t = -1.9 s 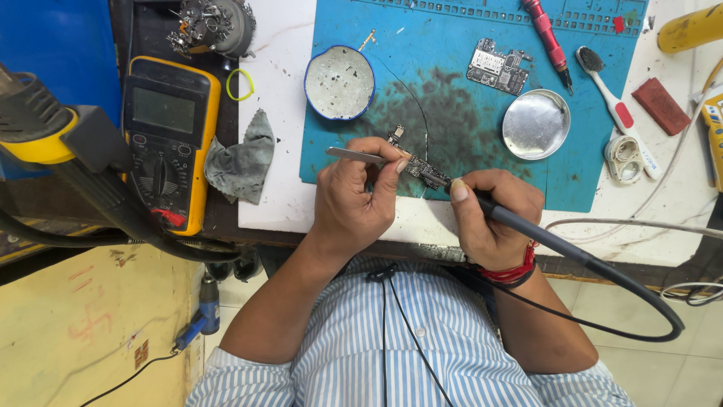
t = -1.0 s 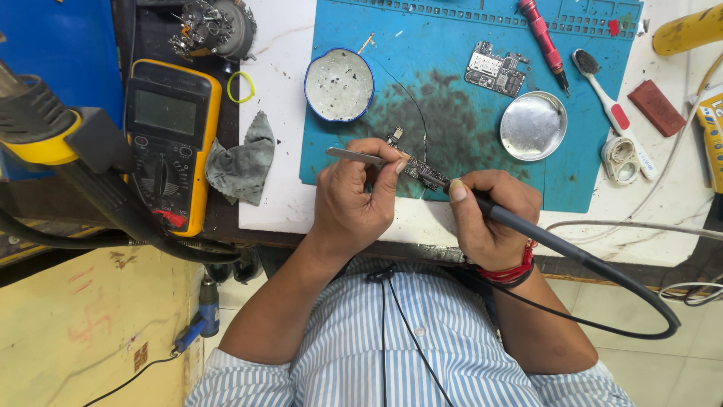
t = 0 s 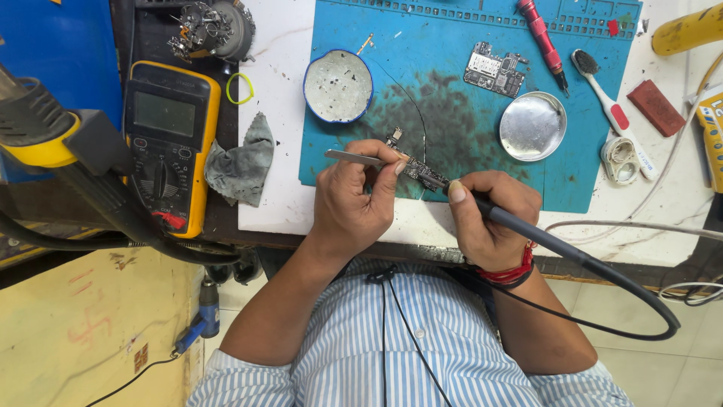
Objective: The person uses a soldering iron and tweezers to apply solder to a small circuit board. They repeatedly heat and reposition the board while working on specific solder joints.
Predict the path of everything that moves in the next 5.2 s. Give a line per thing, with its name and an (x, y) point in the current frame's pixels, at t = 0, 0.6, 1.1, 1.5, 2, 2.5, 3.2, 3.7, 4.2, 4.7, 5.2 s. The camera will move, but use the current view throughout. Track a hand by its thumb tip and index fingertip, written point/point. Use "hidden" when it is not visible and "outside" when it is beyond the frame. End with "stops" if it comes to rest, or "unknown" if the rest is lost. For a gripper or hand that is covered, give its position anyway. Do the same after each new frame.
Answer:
black soldering iron: (507, 219) (507, 220) (507, 220) (509, 220) (510, 219) (510, 220) (511, 219) (513, 218) (511, 219) (498, 252) (498, 245)
right hand: (455, 183)/(461, 189) (456, 184)/(462, 189) (455, 185)/(462, 191) (458, 184)/(462, 191) (459, 184)/(463, 190) (459, 184)/(463, 190) (462, 184)/(465, 190) (462, 181)/(466, 189) (462, 182)/(467, 189) (457, 206)/(469, 196) (449, 204)/(458, 199)

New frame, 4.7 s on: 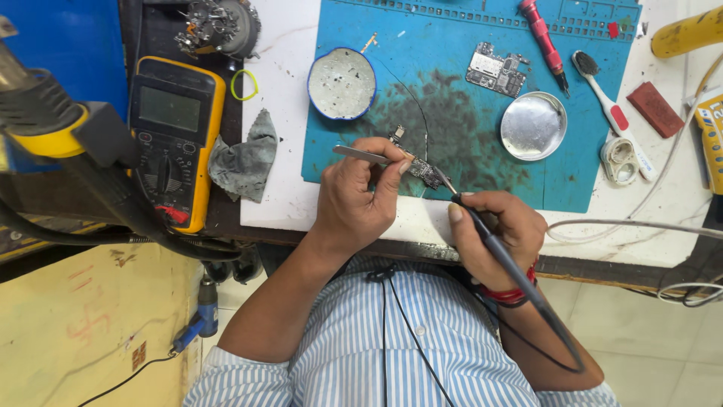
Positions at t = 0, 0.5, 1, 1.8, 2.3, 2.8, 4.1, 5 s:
black soldering iron: (498, 251) (498, 244) (498, 243) (503, 242) (503, 244) (500, 244) (497, 240) (499, 229)
metal tweezers: (373, 158) (372, 158) (371, 160) (354, 236) (382, 222) (380, 223) (377, 220) (378, 206)
left hand: (405, 159)/(396, 155) (404, 161)/(395, 155) (406, 162)/(397, 156) (381, 214)/(382, 198) (405, 200)/(408, 188) (404, 201)/(409, 189) (400, 198)/(405, 185) (401, 189)/(406, 178)
right hand: (458, 206)/(470, 196) (450, 203)/(459, 198) (450, 203)/(460, 198) (456, 202)/(467, 197) (453, 205)/(463, 200) (452, 206)/(460, 201) (447, 202)/(456, 197) (449, 193)/(458, 188)

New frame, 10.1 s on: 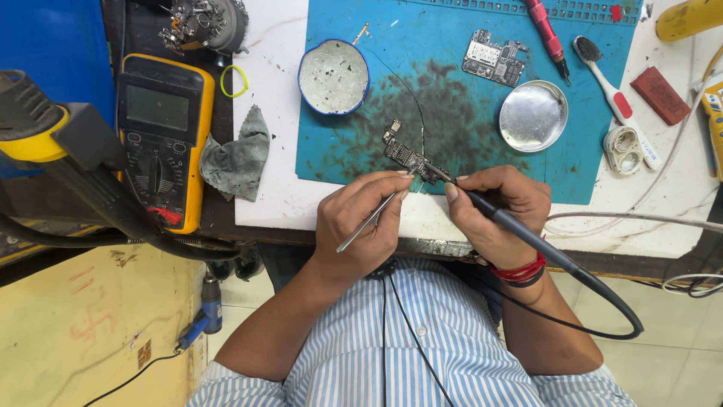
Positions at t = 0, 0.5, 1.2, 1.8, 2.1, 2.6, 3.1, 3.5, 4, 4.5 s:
black soldering iron: (512, 223) (510, 223) (508, 226) (506, 227) (506, 227) (512, 227) (560, 209) (453, 220) (440, 209) (435, 204)
metal tweezers: (375, 214) (375, 212) (375, 212) (375, 211) (375, 212) (375, 212) (366, 202) (350, 190) (337, 183) (285, 136)
long narrow circuit board: (409, 157) (409, 157) (409, 157) (409, 157) (409, 157) (409, 157) (409, 157) (408, 158) (404, 161) (413, 135)
left hand: (400, 192)/(404, 179) (400, 192)/(404, 179) (399, 192)/(403, 179) (399, 192)/(403, 179) (399, 192)/(403, 179) (399, 192)/(403, 179) (393, 186)/(392, 169) (380, 181)/(377, 161) (367, 178)/(361, 156) (320, 118)/(308, 97)
right hand: (452, 188)/(464, 184) (451, 189)/(463, 185) (450, 191)/(461, 188) (449, 194)/(459, 190) (449, 194)/(460, 190) (455, 189)/(467, 185) (491, 168)/(500, 165) (422, 191)/(440, 165) (420, 179)/(420, 151) (404, 180)/(412, 151)

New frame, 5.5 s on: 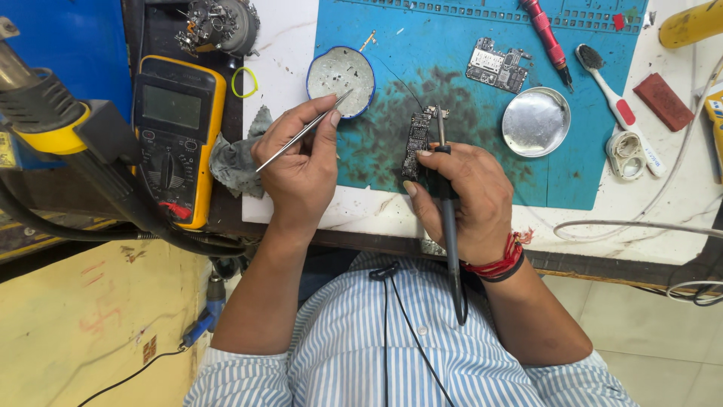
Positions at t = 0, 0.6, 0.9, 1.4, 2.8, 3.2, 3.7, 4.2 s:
black soldering iron: (447, 210) (487, 206) (507, 221) (498, 224) (493, 223) (493, 223) (495, 223) (447, 201)
metal tweezers: (304, 130) (296, 144) (360, 184) (369, 184) (364, 184) (364, 183) (364, 182) (357, 174)
left hand: (335, 114)/(330, 97) (339, 124)/(338, 113) (390, 170)/(392, 159) (397, 171)/(400, 162) (393, 171)/(396, 164) (393, 171)/(396, 164) (392, 170)/(395, 163) (389, 163)/(387, 152)
right hand: (413, 184)/(426, 155) (457, 183)/(482, 141) (463, 184)/(472, 170) (446, 185)/(457, 180) (443, 186)/(452, 179) (441, 186)/(450, 179) (444, 187)/(453, 180) (405, 184)/(441, 138)

